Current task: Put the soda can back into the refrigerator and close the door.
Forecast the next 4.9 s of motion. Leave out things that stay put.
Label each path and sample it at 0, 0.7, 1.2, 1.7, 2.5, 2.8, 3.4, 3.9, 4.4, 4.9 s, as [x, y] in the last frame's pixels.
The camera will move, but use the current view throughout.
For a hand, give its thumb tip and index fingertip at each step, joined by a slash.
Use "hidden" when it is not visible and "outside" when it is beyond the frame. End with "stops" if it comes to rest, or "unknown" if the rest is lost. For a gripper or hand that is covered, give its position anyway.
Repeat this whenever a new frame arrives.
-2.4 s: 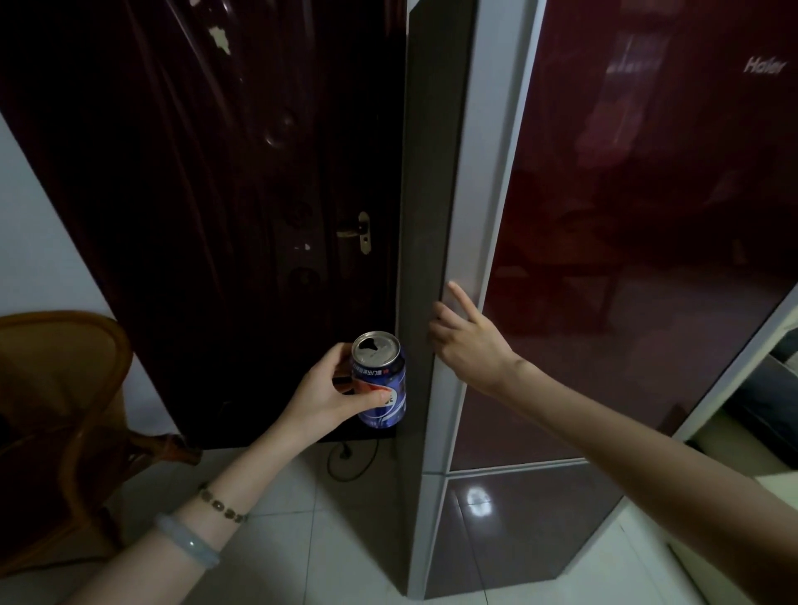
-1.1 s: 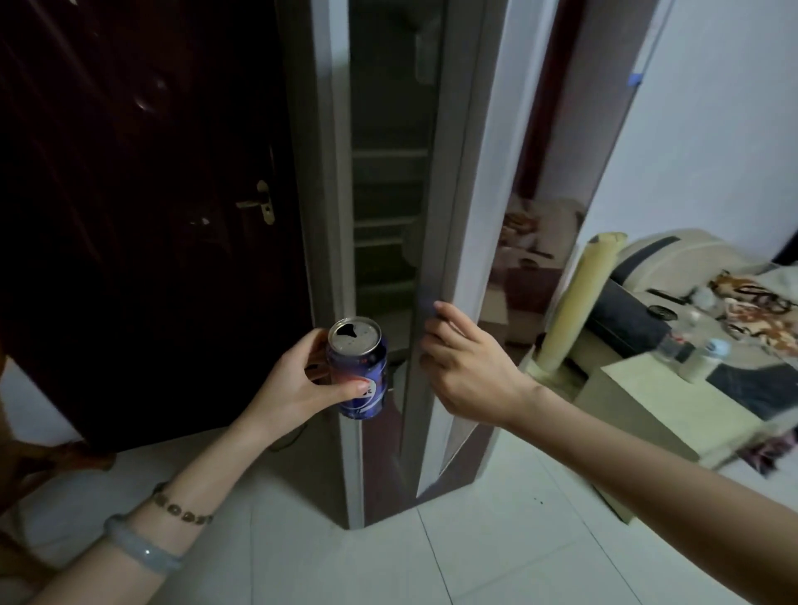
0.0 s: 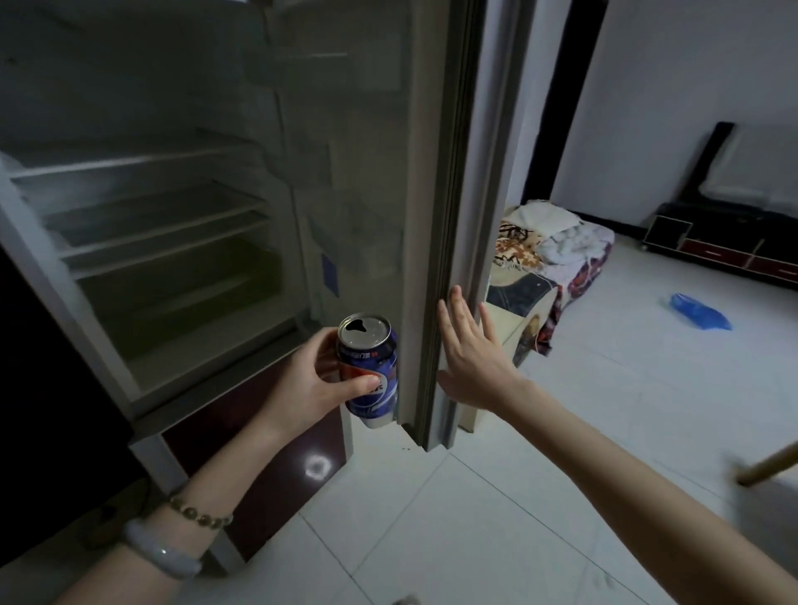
blue Pepsi can: [368, 367] [459, 265] [479, 238] [488, 216] [488, 189] [486, 147] [472, 157] [464, 167] [480, 159] [480, 159]
dark red upper refrigerator door: [399, 193] [439, 162] [434, 153] [427, 147] [429, 151] [432, 148] stops
left hand: [380, 386]/[367, 335] [470, 273]/[457, 248] [490, 242]/[477, 224] [501, 219]/[482, 203] [504, 188]/[477, 178] [505, 143]/[475, 135] [493, 153]/[459, 150] [483, 162]/[452, 159] [494, 174]/[480, 153] [516, 199]/[504, 179]
right hand: [439, 363]/[443, 296] [503, 291]/[530, 235] [513, 252]/[531, 212] [511, 234]/[524, 197] [508, 226]/[515, 193] [508, 226]/[515, 192] [509, 227]/[515, 193] [509, 228]/[514, 193] stops

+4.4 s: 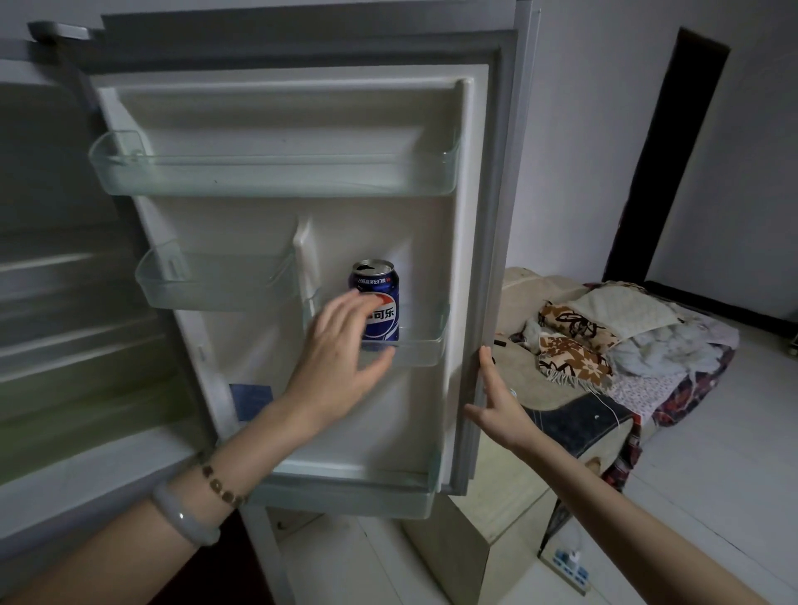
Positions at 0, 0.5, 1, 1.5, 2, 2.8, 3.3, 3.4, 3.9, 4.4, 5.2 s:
dark red upper refrigerator door: [327, 264] [323, 267] [345, 283] [363, 316] [314, 424] outside outside outside outside outside outside
left hand: [389, 342]/[374, 299] [442, 385]/[433, 337] [439, 377]/[424, 350] [355, 490]/[349, 429] outside outside outside outside outside outside outside
right hand: [459, 409]/[483, 345] [466, 406]/[482, 343] [511, 420]/[508, 354] [510, 479]/[495, 407] outside/[407, 572] outside outside outside outside outside outside

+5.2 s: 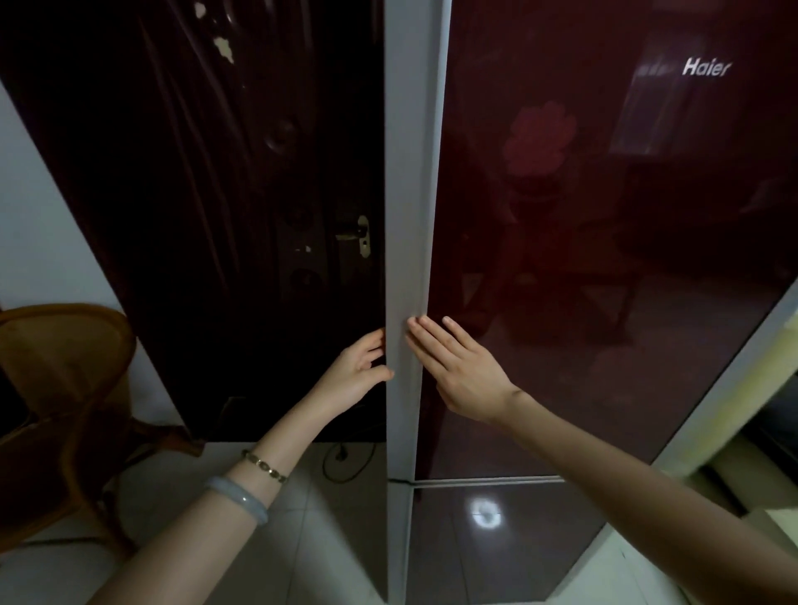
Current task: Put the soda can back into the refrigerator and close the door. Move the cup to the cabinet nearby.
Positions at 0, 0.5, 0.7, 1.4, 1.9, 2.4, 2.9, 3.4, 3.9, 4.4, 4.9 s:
dark red upper refrigerator door: [586, 237] [598, 245] [614, 402] stops
left hand: [395, 372]/[394, 326] [401, 389]/[388, 332] [415, 421]/[417, 358] outside unknown
right hand: [446, 374]/[413, 329] [430, 396]/[415, 336] [460, 434]/[463, 367] outside unknown

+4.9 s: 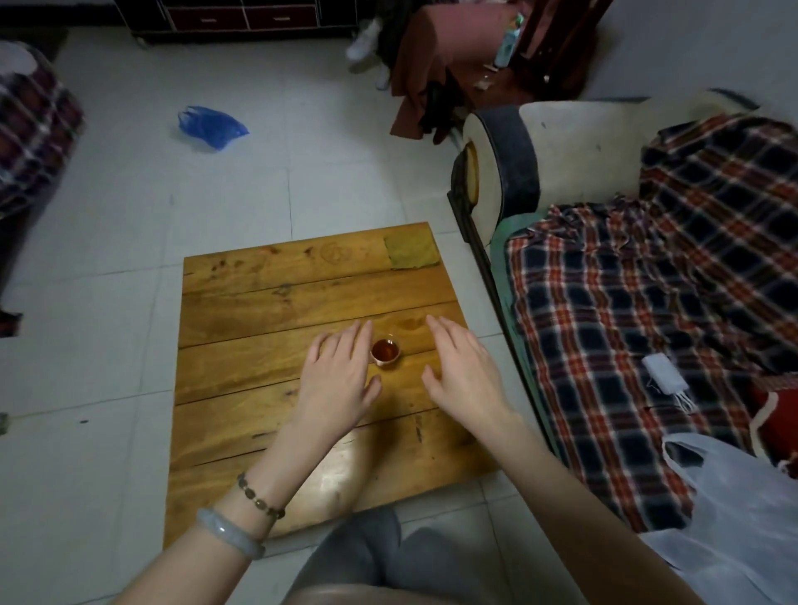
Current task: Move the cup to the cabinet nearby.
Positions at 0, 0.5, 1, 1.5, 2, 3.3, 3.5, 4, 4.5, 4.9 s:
clear plastic cup of brown drink: [385, 352] [385, 352] [385, 352] [386, 351] [368, 332] outside hidden hidden hidden hidden
left hand: [374, 383]/[361, 328] [378, 352]/[357, 312] [388, 365]/[362, 333] [402, 355]/[381, 338] [386, 339]/[361, 317] outside unknown
right hand: [424, 361]/[429, 310] [426, 333]/[422, 298] [404, 358]/[402, 329] [396, 361]/[391, 345] [388, 349]/[375, 323] outside unknown

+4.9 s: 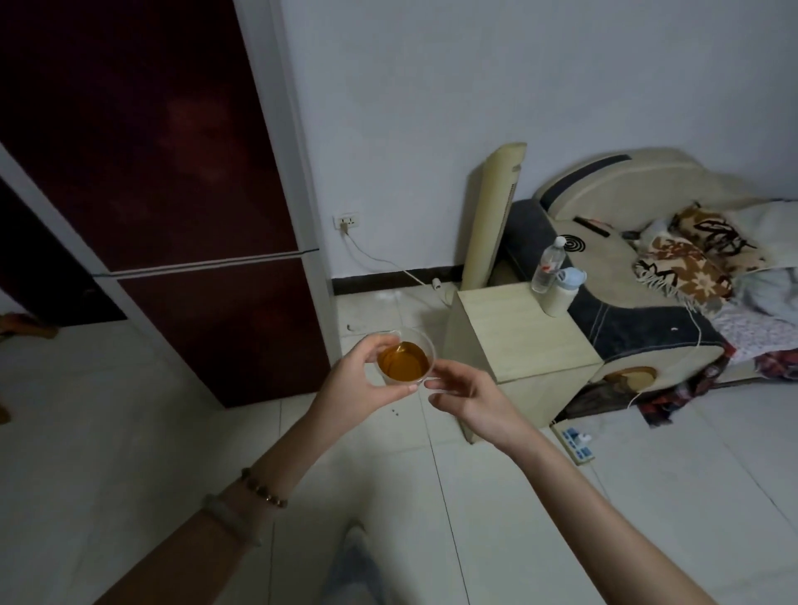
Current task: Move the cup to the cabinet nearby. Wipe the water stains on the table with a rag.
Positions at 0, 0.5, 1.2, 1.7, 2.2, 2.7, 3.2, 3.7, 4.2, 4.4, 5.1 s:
clear plastic cup of brown drink: [405, 359] [392, 237] [484, 175] [536, 179] [552, 218] [535, 288] [529, 311] [528, 311] [528, 311] [528, 311] hidden
left hand: [418, 389]/[401, 340] [399, 265]/[395, 230] [482, 195]/[487, 176] [528, 199]/[547, 183] [541, 234]/[561, 226] [526, 302]/[541, 296] [517, 324]/[534, 317] [513, 320]/[536, 311] [541, 252]/[572, 244] [563, 232]/[598, 219] [518, 291]/[560, 295]
right hand: [432, 399]/[418, 370] [407, 277]/[406, 256] [487, 204]/[489, 188] [532, 209]/[542, 198] [546, 242]/[555, 235] [530, 313]/[536, 305] [521, 335]/[527, 326] [523, 330]/[529, 325] [558, 268]/[581, 266] [576, 249]/[606, 243] [487, 301]/[523, 312]

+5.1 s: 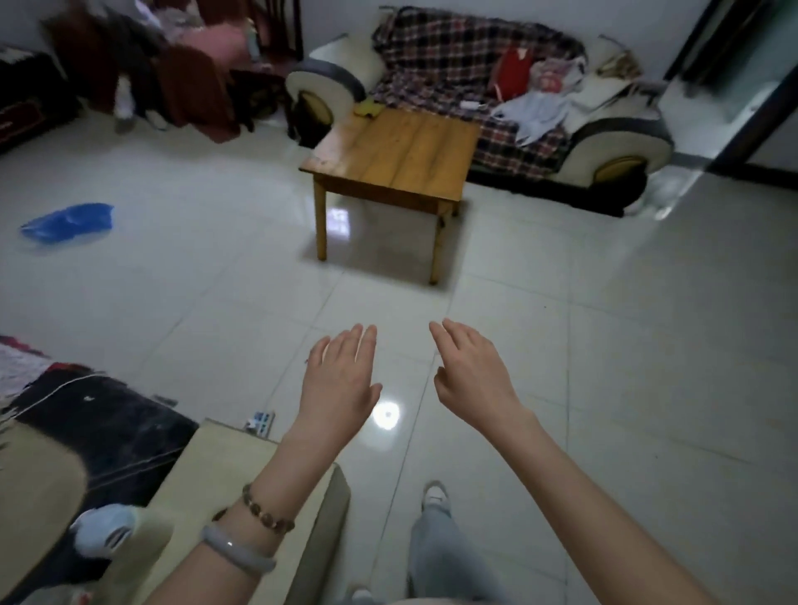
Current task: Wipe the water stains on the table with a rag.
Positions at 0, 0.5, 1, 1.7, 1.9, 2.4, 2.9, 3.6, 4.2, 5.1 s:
left hand: [373, 394]/[363, 335] [512, 318]/[517, 265] [582, 242]/[584, 198] [574, 143]/[573, 113] [566, 130]/[564, 101] [545, 102]/[538, 79] [509, 88]/[497, 67] [446, 72]/[431, 58] [405, 81]/[387, 73] [363, 113]/[354, 116]
right hand: [451, 370]/[437, 322] [591, 301]/[593, 259] [645, 221]/[645, 187] [610, 126]/[609, 104] [600, 114]/[598, 93] [572, 79]/[566, 64] [526, 66]/[516, 54] [458, 51]/[446, 41] [413, 66]/[401, 62] [368, 105]/[362, 104]

